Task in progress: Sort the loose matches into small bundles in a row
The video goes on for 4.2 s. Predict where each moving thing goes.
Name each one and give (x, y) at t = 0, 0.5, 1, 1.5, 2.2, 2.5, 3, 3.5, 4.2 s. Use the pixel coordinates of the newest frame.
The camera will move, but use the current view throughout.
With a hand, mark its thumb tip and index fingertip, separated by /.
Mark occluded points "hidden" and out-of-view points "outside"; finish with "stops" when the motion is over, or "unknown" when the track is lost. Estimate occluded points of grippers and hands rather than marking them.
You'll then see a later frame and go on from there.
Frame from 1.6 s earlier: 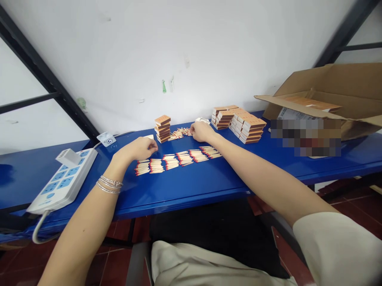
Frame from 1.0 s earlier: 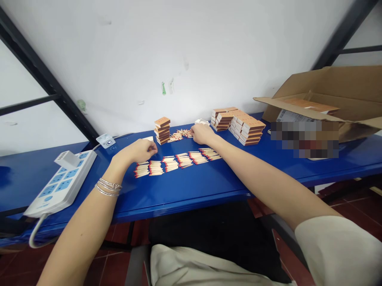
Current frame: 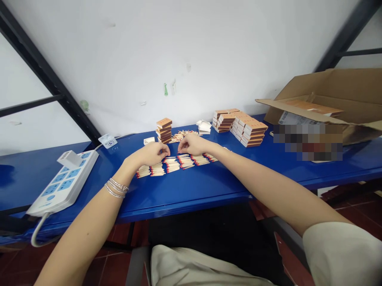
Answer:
red-tipped match: hidden hidden (193, 139) (192, 149) (195, 152) hidden hidden hidden hidden
red-tipped match: hidden hidden hidden hidden hidden (192, 139) (200, 144) hidden hidden
red-tipped match: hidden hidden hidden hidden hidden hidden hidden (194, 137) (205, 137)
right hand: (181, 152)/(179, 153) (199, 136)/(195, 135) (197, 140)/(194, 141) (194, 149)/(190, 149) (199, 143)/(194, 142) (195, 141)/(193, 139) (205, 143)/(202, 144) (197, 141)/(195, 139) (211, 137)/(205, 139)

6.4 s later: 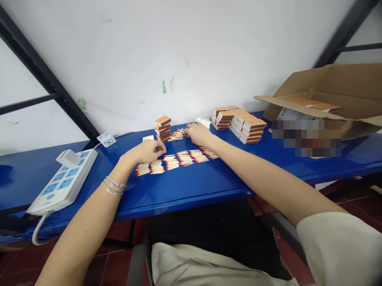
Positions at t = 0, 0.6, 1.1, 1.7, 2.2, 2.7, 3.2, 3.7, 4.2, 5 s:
red-tipped match: hidden hidden (180, 136) (169, 142) (144, 156) (143, 161) (143, 161) hidden hidden hidden
red-tipped match: hidden hidden hidden hidden hidden hidden (202, 133) (169, 146) (161, 150) (155, 158)
left hand: (164, 152)/(165, 154) (164, 152)/(165, 154) (166, 148)/(167, 148) (169, 144)/(169, 143) (139, 156)/(145, 158) (142, 157)/(147, 160) (146, 153)/(150, 154) (166, 147)/(170, 144) (159, 151)/(164, 149) (152, 158)/(157, 159)
right hand: (191, 134)/(187, 136) (192, 134)/(188, 135) (181, 136)/(180, 136) (170, 144)/(171, 143) (177, 137)/(176, 137) (197, 128)/(195, 127) (206, 135)/(204, 136) (173, 146)/(170, 145) (173, 145)/(172, 142) (188, 132)/(188, 131)

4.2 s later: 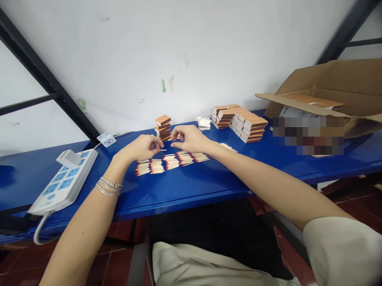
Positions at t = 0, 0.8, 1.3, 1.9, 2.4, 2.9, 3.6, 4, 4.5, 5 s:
red-tipped match: (162, 149) (156, 158) (156, 159) hidden hidden hidden hidden hidden hidden hidden
red-tipped match: hidden hidden (195, 133) (169, 147) (169, 153) (169, 155) hidden hidden hidden hidden
red-tipped match: hidden hidden hidden hidden hidden hidden (194, 132) (180, 149) stops
left hand: (160, 150)/(164, 148) (152, 157)/(158, 159) (152, 154)/(158, 157) (166, 148)/(168, 146) (164, 149)/(167, 149) stops
right hand: (173, 144)/(172, 141) (189, 131)/(188, 130) (197, 135)/(197, 135) (174, 147)/(171, 149) (175, 152)/(171, 156) (198, 134)/(193, 132) (196, 130)/(193, 131) (183, 148)/(179, 150) (184, 150)/(179, 152) (186, 146)/(182, 148)

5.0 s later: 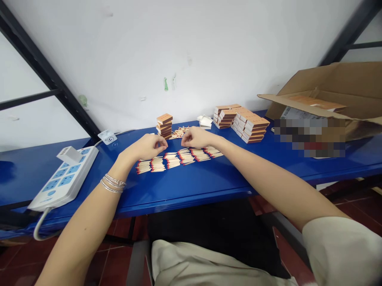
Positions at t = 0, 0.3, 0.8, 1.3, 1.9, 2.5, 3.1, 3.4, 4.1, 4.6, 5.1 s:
stack of orange matchbox sleeves: (165, 126) (165, 126) (165, 126) (165, 126) (165, 126) (165, 126) (165, 126) (174, 139) (177, 140) (176, 139) (162, 135)
red-tipped match: hidden hidden (191, 134) (194, 148) (196, 149) hidden hidden hidden hidden hidden hidden
red-tipped match: hidden hidden hidden hidden hidden (191, 132) (196, 134) (186, 138) (203, 142) (205, 145) (207, 145)
left hand: (165, 148)/(167, 149) (165, 148)/(167, 149) (165, 148)/(167, 149) (165, 148)/(167, 149) (165, 148)/(167, 149) (165, 148)/(167, 149) (167, 149)/(170, 147) (174, 149)/(175, 148) (187, 149)/(184, 142) (181, 143)/(178, 138) (164, 140)/(162, 134)
right hand: (187, 145)/(183, 146) (202, 129)/(197, 129) (194, 134)/(191, 134) (197, 148)/(193, 149) (197, 135)/(193, 134) (193, 134)/(190, 134) (194, 135)/(194, 134) (188, 141)/(186, 140) (204, 142)/(202, 140) (207, 146)/(203, 144) (226, 148)/(225, 141)

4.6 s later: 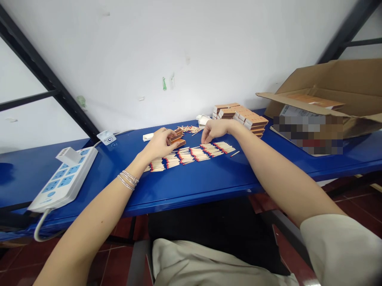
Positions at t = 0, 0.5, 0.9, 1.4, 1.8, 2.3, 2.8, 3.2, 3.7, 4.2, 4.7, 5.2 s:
stack of orange matchbox sleeves: (175, 139) (161, 135) (160, 134) (158, 134) (157, 135) (152, 129) stops
red-tipped match: hidden hidden hidden hidden hidden (193, 128) (208, 135) (218, 140) (220, 141) hidden hidden hidden
red-tipped match: hidden hidden hidden hidden hidden hidden hidden hidden hidden hidden (177, 137) (169, 135)
left hand: (180, 143)/(177, 138) (163, 140)/(161, 134) (162, 139)/(161, 133) (159, 138)/(158, 132) (160, 138)/(160, 134) (178, 147)/(185, 147) (175, 146)/(183, 146) (163, 143)/(171, 142) (160, 144)/(168, 140) (159, 144)/(165, 139) (156, 144)/(163, 139) (168, 137)/(167, 138)
right hand: (206, 145)/(203, 144) (225, 147)/(224, 140) (229, 157)/(236, 145) (198, 138)/(195, 135) (195, 137)/(192, 138) (196, 130)/(193, 130) (211, 133)/(208, 133) (219, 140)/(221, 139) (227, 149)/(217, 139) (204, 141)/(203, 139) (179, 139)/(179, 138) (173, 138)/(172, 139)

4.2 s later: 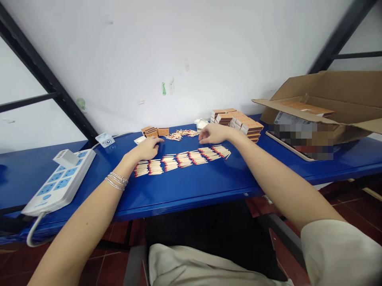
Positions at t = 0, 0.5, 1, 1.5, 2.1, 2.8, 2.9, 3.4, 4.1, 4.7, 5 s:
stack of orange matchbox sleeves: (151, 133) (151, 133) (151, 133) (151, 133) (151, 133) (151, 133) (151, 133) (151, 133) (151, 133) (142, 136) (147, 134)
red-tipped match: hidden (175, 140) (168, 139) (162, 137) (142, 161) (142, 161) (142, 161) hidden hidden hidden hidden
left hand: (157, 147)/(164, 142) (154, 147)/(161, 142) (167, 141)/(165, 141) (166, 136)/(162, 139) (145, 158)/(148, 157) (142, 159)/(147, 160) (142, 159)/(146, 160) (149, 151)/(152, 153) (144, 149)/(150, 150) (145, 145)/(150, 139) (153, 140)/(157, 131)
right hand: (202, 145)/(201, 142) (178, 143)/(178, 141) (171, 142)/(170, 143) (163, 137)/(163, 140) (186, 128)/(185, 128) (182, 135)/(180, 136) (181, 138)/(178, 139) (170, 143)/(165, 142) (168, 148)/(163, 150) (168, 143)/(163, 145) (175, 135)/(170, 134)

